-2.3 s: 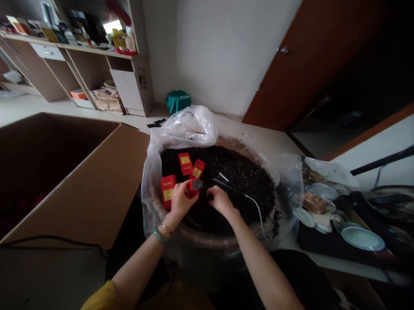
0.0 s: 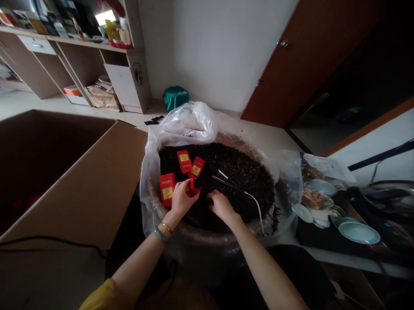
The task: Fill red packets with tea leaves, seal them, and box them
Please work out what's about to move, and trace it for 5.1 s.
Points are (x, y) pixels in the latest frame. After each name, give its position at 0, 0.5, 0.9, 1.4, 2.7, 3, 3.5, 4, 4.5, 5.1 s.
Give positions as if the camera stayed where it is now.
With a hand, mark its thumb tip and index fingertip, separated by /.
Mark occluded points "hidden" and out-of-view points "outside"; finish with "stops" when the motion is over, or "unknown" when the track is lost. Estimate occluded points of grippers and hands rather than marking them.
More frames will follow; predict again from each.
red tea packet: (193, 188) (192, 187) (192, 188) (195, 190) (196, 194) stops
left hand: (196, 191)/(192, 180) (196, 192)/(191, 180) (196, 191)/(189, 179) (200, 195)/(191, 176) (193, 195)/(193, 191) (191, 194)/(195, 180) (196, 195)/(198, 185) (196, 190)/(200, 187) (198, 192)/(202, 188) (198, 192)/(199, 191)
right hand: (214, 205)/(206, 201) (200, 179)/(197, 172) (204, 175)/(196, 168) (201, 188)/(198, 188) (200, 196)/(199, 194) (202, 194)/(199, 191) (201, 200)/(196, 191) (204, 193)/(201, 193) stops

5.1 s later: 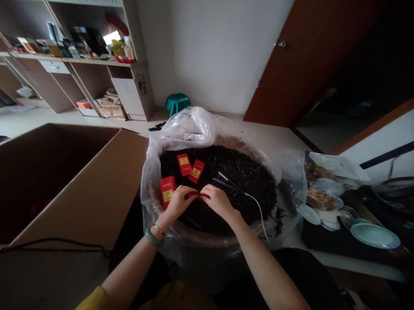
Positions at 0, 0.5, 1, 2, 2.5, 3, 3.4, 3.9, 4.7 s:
red tea packet: (197, 195) (201, 201) (201, 200) (199, 202) (199, 201) (200, 203) (200, 203) (199, 201) (197, 208)
black corded heat sealer: (228, 183) (228, 183) (228, 183) (210, 188) (208, 186) (209, 187) (215, 182) (222, 177) (223, 183)
left hand: (196, 195)/(198, 193) (199, 190)/(200, 189) (209, 196)/(206, 189) (208, 198)/(207, 192) (208, 197)/(205, 195) (208, 198)/(205, 195) (208, 196)/(205, 193) (205, 190)/(202, 188) (204, 188)/(202, 195)
right hand: (201, 195)/(198, 196) (202, 190)/(204, 191) (206, 184)/(205, 186) (211, 196)/(208, 182) (209, 191)/(205, 184) (211, 192)/(207, 185) unknown

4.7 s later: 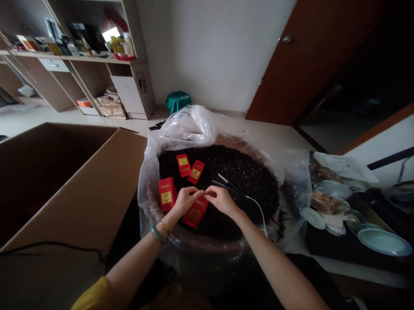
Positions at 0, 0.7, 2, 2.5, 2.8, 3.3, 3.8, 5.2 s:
red tea packet: (196, 211) (208, 198) (209, 186) (205, 183) hidden hidden hidden hidden
pair of red tea packets: (190, 168) (191, 164) (205, 184) (201, 183) hidden hidden hidden hidden
red tea packet: (167, 193) (167, 193) (167, 193) (167, 193) (167, 193) (168, 192) (176, 182) (204, 188)
left hand: (203, 190)/(201, 197) (200, 169)/(191, 160) (213, 198)/(201, 168) (202, 190)/(195, 168) unknown
right hand: (203, 195)/(204, 197) (216, 189)/(214, 189) (216, 181)/(214, 180) (217, 179)/(216, 187) (218, 177)/(216, 181) (212, 186)/(211, 188) (206, 190)/(204, 191) (208, 189)/(209, 189)

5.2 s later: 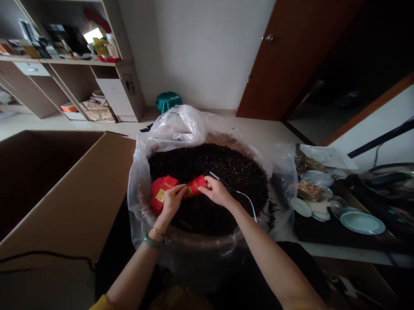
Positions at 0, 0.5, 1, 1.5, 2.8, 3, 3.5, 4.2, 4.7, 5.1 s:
red tea packet: (195, 187) (197, 189) (194, 188) (196, 195) (179, 184) (178, 184) (174, 178) (180, 180) stops
left hand: (186, 187)/(188, 186) (186, 187)/(188, 181) (189, 193)/(184, 177) (193, 200)/(195, 184) (182, 190)/(176, 180) (181, 189)/(175, 179) (178, 182)/(172, 173) (183, 187)/(178, 175) stops
right hand: (198, 187)/(200, 188) (196, 193)/(194, 192) (200, 185)/(198, 191) (194, 187)/(188, 194) (199, 212)/(189, 200) (193, 200)/(186, 186) (194, 201)/(188, 195) (206, 202)/(198, 196) (192, 172)/(191, 167) (185, 178)/(181, 169)

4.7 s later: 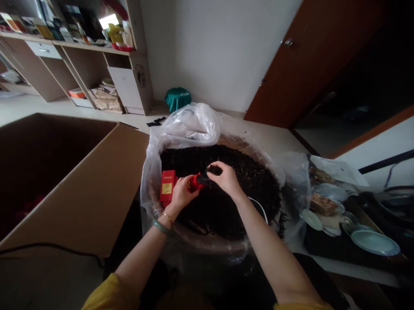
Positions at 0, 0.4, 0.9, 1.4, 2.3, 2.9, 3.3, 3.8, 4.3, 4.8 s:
left hand: (197, 190)/(194, 177) (196, 189)/(193, 176) (194, 186)/(189, 175) (192, 184)/(187, 173) (194, 187)/(190, 175) (196, 188)/(191, 175) (196, 188)/(190, 174) (196, 191)/(194, 176) (198, 190)/(196, 178) (198, 190)/(200, 183)
right hand: (209, 173)/(208, 168) (201, 179)/(198, 169) (209, 192)/(204, 180) (195, 211)/(185, 204) (210, 195)/(206, 192) (203, 175)/(201, 170) (200, 174)/(194, 171) (193, 193)/(192, 184) (199, 190)/(200, 189) (200, 188)/(198, 190)

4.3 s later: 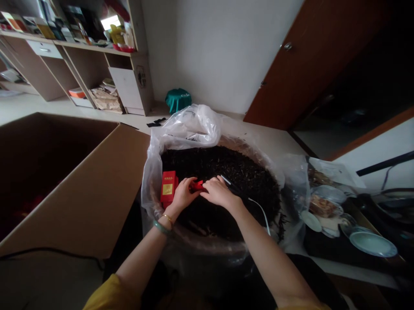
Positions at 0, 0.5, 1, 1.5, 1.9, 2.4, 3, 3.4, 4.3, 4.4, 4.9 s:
red tea packet: (198, 187) (196, 188) (205, 192) (212, 193) (206, 195) (206, 198) (204, 194) (204, 194) (204, 200) stops
black corded heat sealer: (234, 189) (234, 189) (234, 189) (234, 189) (234, 189) (234, 189) (231, 187) (228, 187) (218, 188) stops
left hand: (198, 191)/(197, 180) (199, 191)/(201, 185) (205, 193)/(201, 191) (213, 196)/(210, 187) (212, 201)/(209, 189) (211, 189)/(209, 191) (212, 192)/(210, 187) (212, 194)/(210, 189) (213, 197)/(210, 194) stops
right hand: (200, 191)/(201, 191) (201, 189)/(199, 191) (209, 194)/(207, 187) (218, 186)/(216, 186) (226, 194)/(223, 187) (214, 190)/(211, 189) (222, 183)/(221, 177) (229, 189)/(230, 181) (217, 194)/(215, 187) (217, 194)/(215, 187) (218, 197)/(216, 188)

